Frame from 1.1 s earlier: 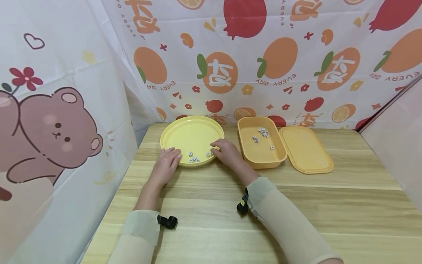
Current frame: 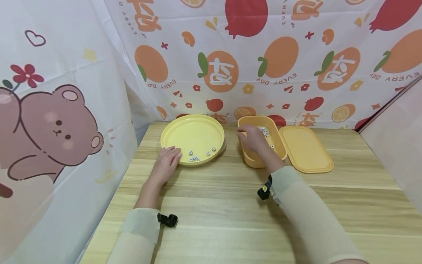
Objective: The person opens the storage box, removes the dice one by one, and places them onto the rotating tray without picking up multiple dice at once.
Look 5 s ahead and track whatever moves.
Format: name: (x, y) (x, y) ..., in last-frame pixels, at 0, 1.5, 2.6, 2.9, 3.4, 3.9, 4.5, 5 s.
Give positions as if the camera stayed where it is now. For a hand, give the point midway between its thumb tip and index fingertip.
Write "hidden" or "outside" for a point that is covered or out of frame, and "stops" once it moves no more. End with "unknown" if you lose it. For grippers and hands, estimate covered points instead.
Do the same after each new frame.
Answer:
small white die: (272, 147) hidden (209, 147) (203, 151) (203, 152) (204, 155) stops
right hand: (226, 132) (255, 147) (195, 147) (189, 151) (189, 151) (189, 152) (197, 145) (230, 127)

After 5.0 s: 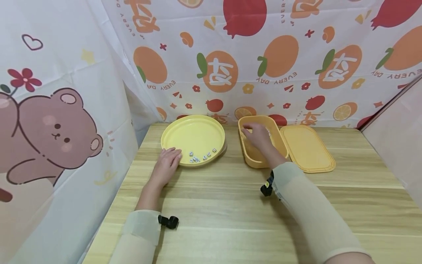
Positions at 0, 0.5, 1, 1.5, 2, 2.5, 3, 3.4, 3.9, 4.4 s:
small white die: (257, 139) (257, 139) (257, 138) (257, 139) (254, 134) (232, 132) (205, 150) (200, 153) (200, 157) (201, 157)
right hand: (230, 127) (244, 135) (246, 140) (245, 140) (240, 133) (219, 132) (193, 150) (186, 153) (187, 153) (204, 139)

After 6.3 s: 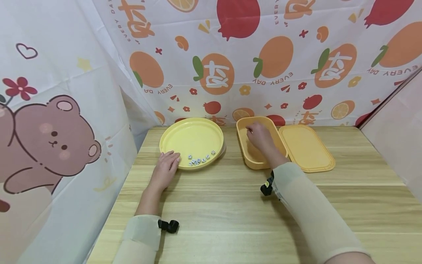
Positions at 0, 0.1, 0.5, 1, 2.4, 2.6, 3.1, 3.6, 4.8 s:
small white die: (249, 131) (245, 128) (218, 139) (209, 150) (206, 152) stops
right hand: (236, 130) (231, 127) (205, 139) (197, 150) (214, 132) (234, 123) (246, 135) (248, 140) (240, 146)

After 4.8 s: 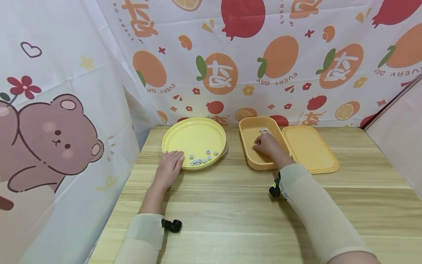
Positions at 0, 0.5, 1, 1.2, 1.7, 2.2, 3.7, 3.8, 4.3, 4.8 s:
small white die: (258, 142) (245, 132) (217, 142) (207, 149) (204, 153) (205, 155) stops
right hand: (243, 147) (233, 132) (204, 143) (194, 150) (190, 154) (191, 154) (245, 135) (245, 136) (248, 143) (244, 148)

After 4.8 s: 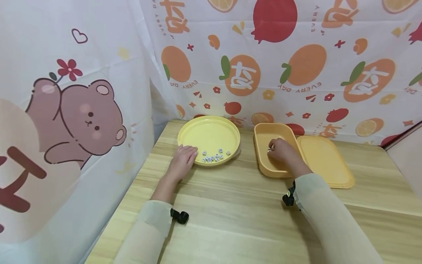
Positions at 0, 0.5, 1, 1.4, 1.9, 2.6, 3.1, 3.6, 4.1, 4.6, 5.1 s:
small white die: (270, 150) (270, 147) (238, 139) (218, 152) (209, 151) stops
small white die: hidden hidden hidden hidden hidden hidden (272, 151) (272, 151) (273, 151) (272, 152) (263, 137)
right hand: (258, 151) (257, 149) (228, 138) (205, 152) (210, 150) (260, 137) (259, 149) (260, 151) (261, 152) (260, 153) (253, 140)

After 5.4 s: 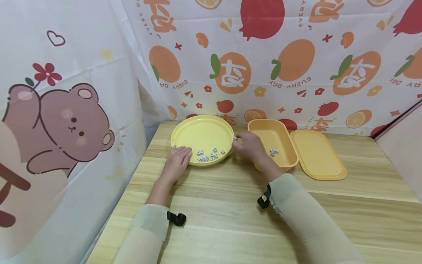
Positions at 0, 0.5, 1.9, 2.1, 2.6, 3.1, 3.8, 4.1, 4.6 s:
small white die: (235, 139) (211, 149) (206, 152) stops
small white die: hidden hidden hidden hidden (270, 151) (268, 150) (252, 138) (230, 143) (219, 152)
right hand: (225, 141) (198, 150) (235, 135) (249, 139) (259, 152) (255, 153) (238, 138) (216, 143) (206, 149)

